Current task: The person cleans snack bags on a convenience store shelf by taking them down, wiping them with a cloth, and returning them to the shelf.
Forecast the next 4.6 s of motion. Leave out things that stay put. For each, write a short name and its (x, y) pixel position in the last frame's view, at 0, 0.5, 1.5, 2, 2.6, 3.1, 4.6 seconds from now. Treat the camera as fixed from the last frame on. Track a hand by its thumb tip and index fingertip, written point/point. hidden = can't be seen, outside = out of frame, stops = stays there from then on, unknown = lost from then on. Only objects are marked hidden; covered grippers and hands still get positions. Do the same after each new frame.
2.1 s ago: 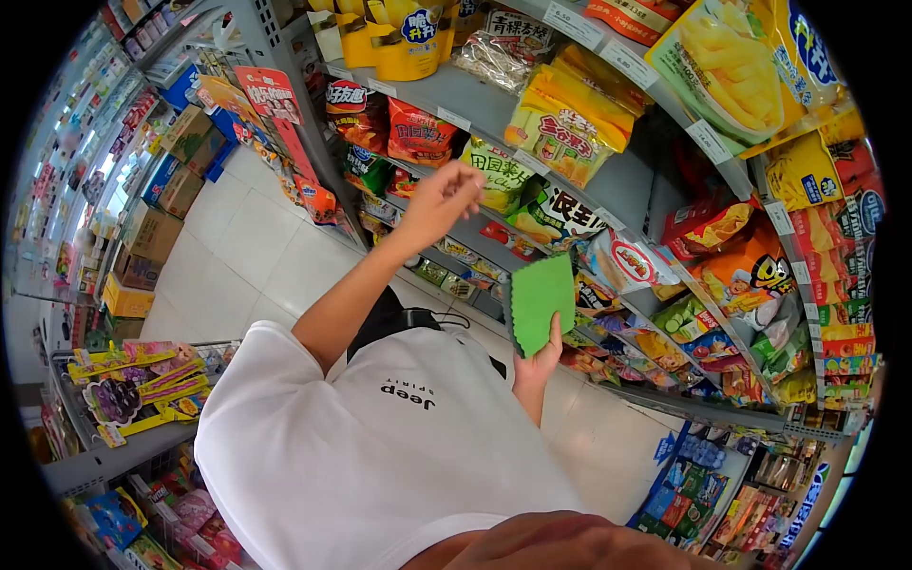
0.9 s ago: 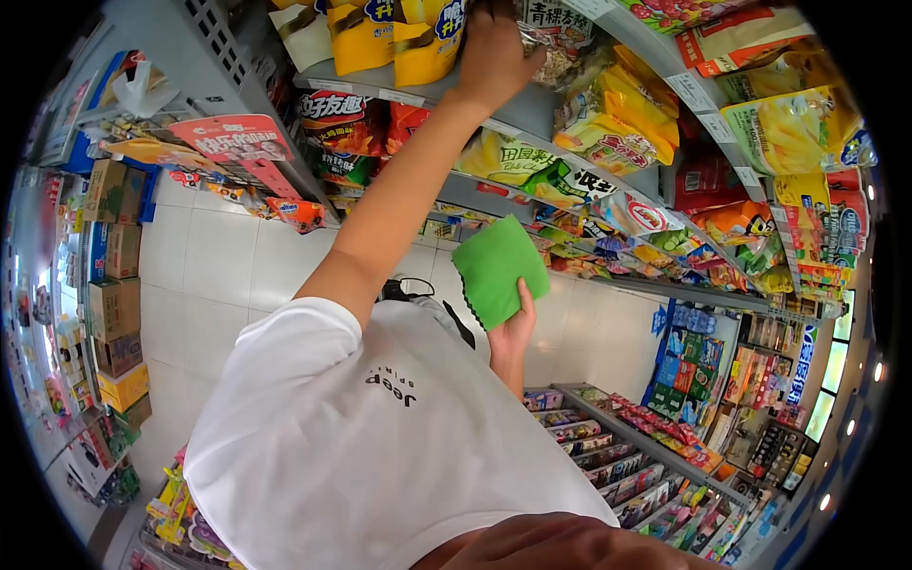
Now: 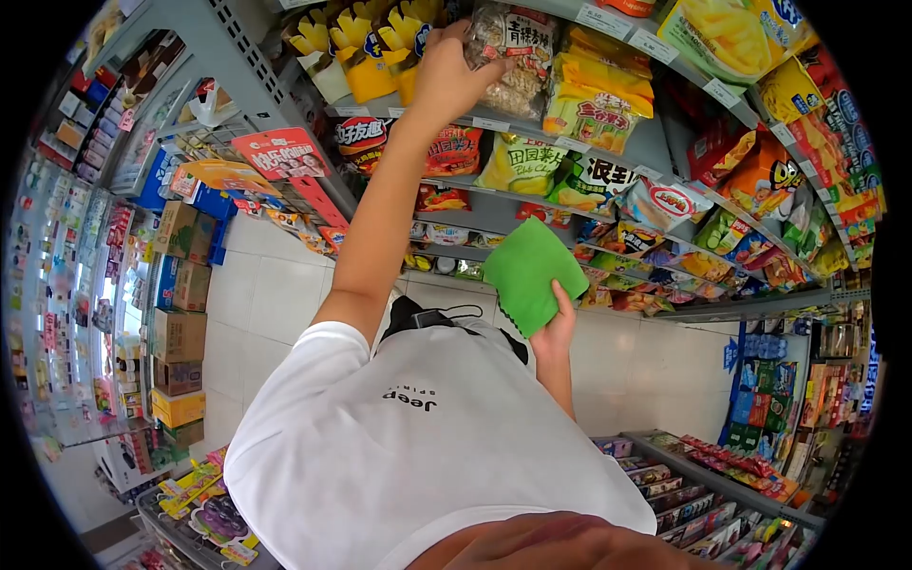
green cleaning cloth: (534, 274) (534, 276) (583, 271) (564, 280) (513, 279) (553, 233) (594, 278)
clear bag of barley snack bars: (510, 60) (463, 178) (501, 265) (502, 249) (509, 238) (495, 270) (536, 252)
left hand: (509, 71)/(465, 24) (425, 205)/(425, 175) (475, 300)/(475, 226) (455, 263)/(465, 211) (461, 268)/(476, 225) (485, 273)/(491, 220) (518, 254)/(498, 187)
right hand: (555, 283)/(544, 265) (557, 282)/(543, 266) (560, 305)/(571, 248) (558, 316)/(555, 263) (497, 330)/(496, 281) (533, 278)/(544, 222) (590, 289)/(566, 255)

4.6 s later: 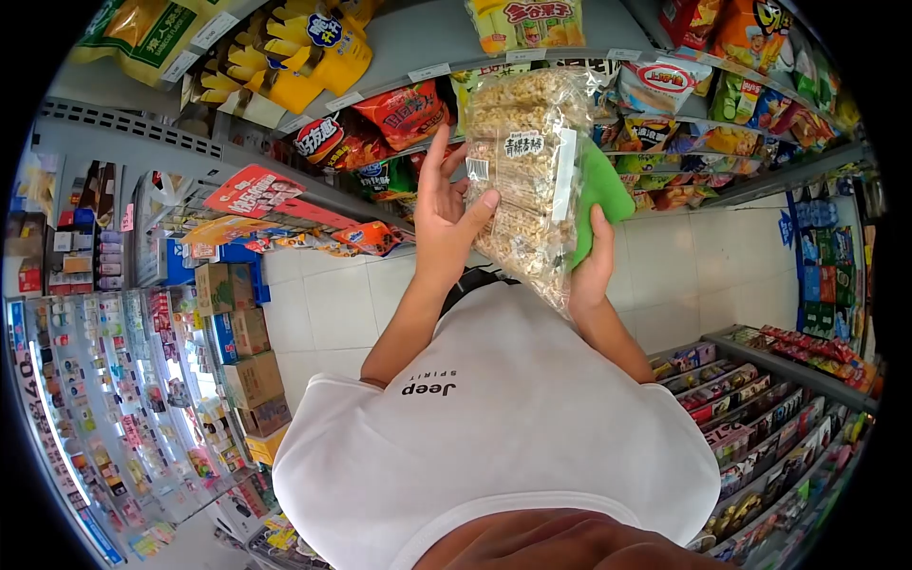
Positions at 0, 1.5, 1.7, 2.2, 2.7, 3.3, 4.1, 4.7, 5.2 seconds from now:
green cleaning cloth: (598, 192) (521, 259) (552, 241) (545, 218) (495, 234) (534, 161) (569, 232) (547, 196) (598, 187)
clear bag of barley snack bars: (523, 185) (472, 177) (487, 189) (470, 200) (456, 166) (485, 213) (526, 178) (583, 219) (621, 232)
left hand: (497, 197)/(451, 133) (455, 205)/(428, 157) (447, 207)/(429, 159) (404, 193)/(455, 166) (413, 183)/(460, 156) (465, 218)/(497, 181) (543, 212)/(485, 135) (412, 77)/(417, 62) outside
right hand: (597, 207)/(559, 176) (565, 304)/(517, 271) (587, 287)/(540, 248) (568, 249)/(536, 196) (503, 294)/(471, 230) (524, 211)/(517, 140) (571, 227)/(544, 204) (636, 234)/(599, 208) (668, 248)/(640, 217)

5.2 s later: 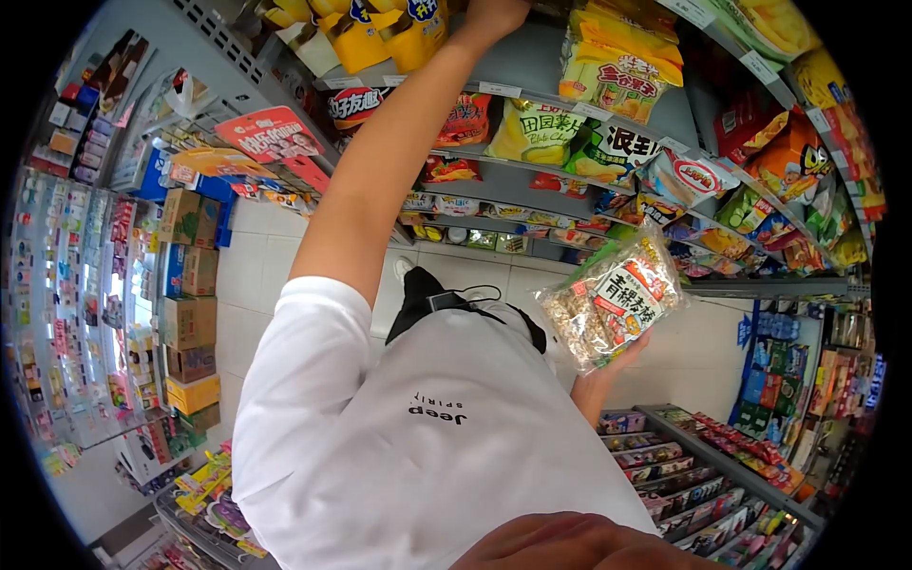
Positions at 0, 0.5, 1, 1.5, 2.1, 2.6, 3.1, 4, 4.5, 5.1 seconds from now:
green cleaning cloth: (606, 252) (599, 352) (588, 346) (580, 347) (580, 337) (580, 329) (580, 327) (581, 317) stops
clear bag of barley snack bars: (613, 299) (598, 293) (583, 285) (565, 293) (555, 289) (546, 285) (546, 288) (545, 279) stops
clear bag of barley snack bars: (535, 3) (535, 3) outside (531, 5) (532, 9) (533, 15) (519, 4) (520, 9) outside (566, 7)
left hand: outside outside outside (493, 3)/outside outside (514, 19)/outside (515, 29)/(542, 13) (505, 31)/(532, 8) (550, 10)/outside (524, 22)/outside
right hand: (651, 327)/(633, 291) (632, 321)/(613, 293) (616, 314)/(602, 289) (601, 318)/(587, 293) unknown

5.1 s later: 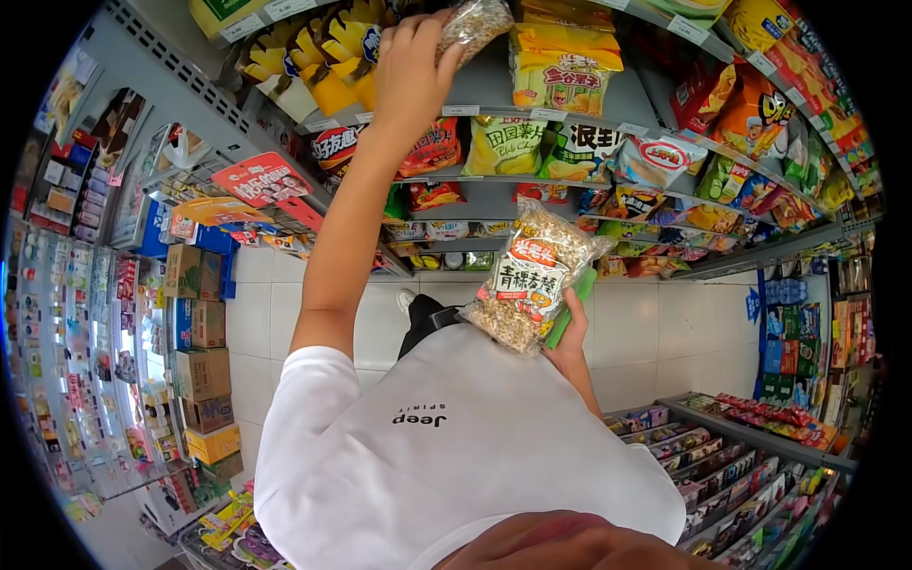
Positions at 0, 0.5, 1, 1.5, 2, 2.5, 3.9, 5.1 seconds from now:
green cleaning cloth: (571, 306) (653, 270) (652, 247) (633, 260) (635, 258) (568, 197) (537, 172) (555, 272)
clear bag of barley snack bars: (532, 276) (621, 225) (606, 205) (585, 231) (587, 242) (505, 199) (458, 73) (471, 52)
clear bag of barley snack bars: (472, 27) (440, 56) (410, 84) (417, 209) (410, 233) (326, 288) (416, 169) (440, 82)
left hand: (461, 46)/(451, 14) (429, 80)/(403, 52) (365, 129)/(349, 103) (333, 247)/(333, 213) (315, 255)/(349, 230) (275, 294)/(296, 265) (295, 170)/(348, 125) (346, 80)/(381, 54)
right hand: (568, 289)/(546, 271) (665, 239)/(648, 213) (662, 220)/(640, 194) (630, 249)/(611, 224) (629, 252)/(610, 232) (561, 177)/(534, 171) (534, 120)/(513, 133) (582, 253)/(555, 244)

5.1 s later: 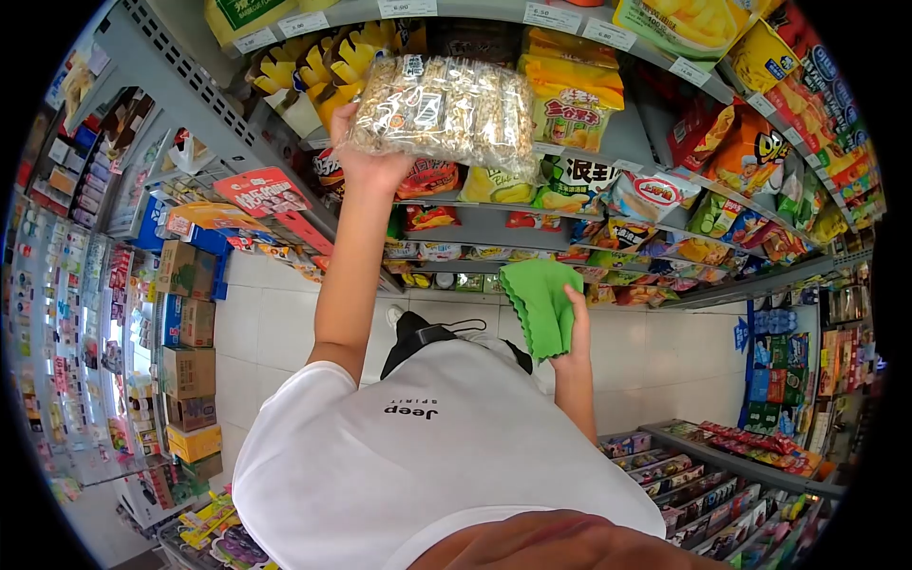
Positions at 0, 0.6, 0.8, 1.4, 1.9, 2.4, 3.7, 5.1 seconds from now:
green cleaning cloth: (542, 304) (574, 272) (491, 252) (573, 276) (532, 263) (583, 238) (515, 305) (516, 218)
clear bag of barley snack bars: (443, 113) (435, 255) (436, 250) (507, 275) (459, 268) (517, 249) (429, 245) (470, 278)
left hand: (352, 103)/(388, 80) (347, 244)/(395, 207) (412, 242)/(447, 222) (479, 267)/(487, 243) (475, 250)/(504, 250) (479, 221)/(510, 220) (403, 242)/(413, 229) (459, 278)/(457, 232)
right hand: (569, 286)/(544, 276) (541, 310)/(563, 267) (454, 316)/(485, 251) (574, 306)/(549, 266) (493, 309)/(520, 251) (570, 269)/(533, 234) (565, 297)/(537, 281) (499, 275)/(500, 220)

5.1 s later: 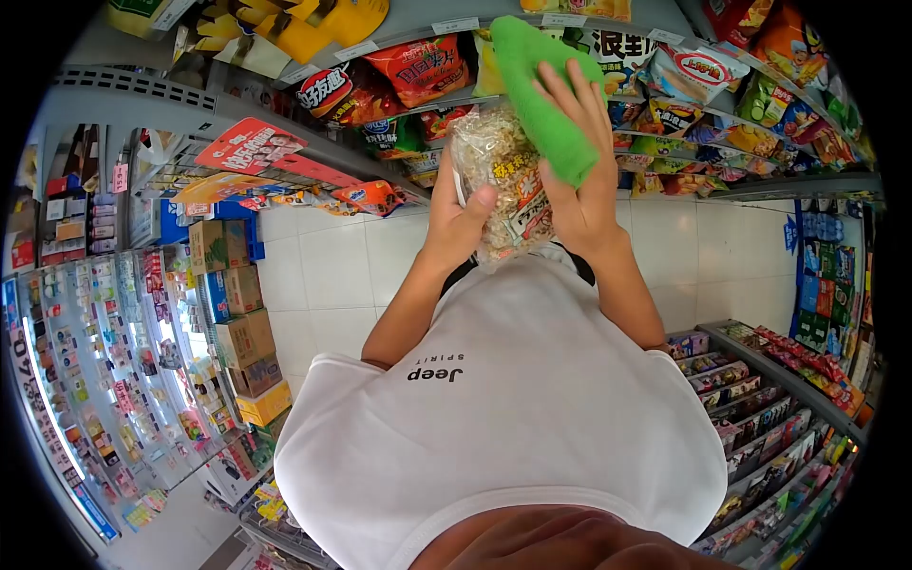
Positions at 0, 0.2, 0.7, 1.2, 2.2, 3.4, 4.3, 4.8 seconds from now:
green cleaning cloth: (544, 97) (525, 201) (612, 213) (614, 148) (582, 169) (583, 208) (569, 206) (570, 209)
clear bag of barley snack bars: (500, 182) (480, 146) (531, 172) (537, 194) (482, 142) outside stops
left hand: (486, 186)/(473, 129) (424, 160)/(452, 131) (480, 232)/(488, 133) (532, 245)/(521, 143) (401, 133)/(445, 104) outside outside outside
right hand: (535, 175)/(523, 102) (536, 266)/(513, 212) (567, 237)/(584, 211) (609, 206)/(594, 134) (584, 224)/(577, 162) (631, 210)/(600, 191) (616, 203)/(585, 185) (614, 205)/(584, 188)

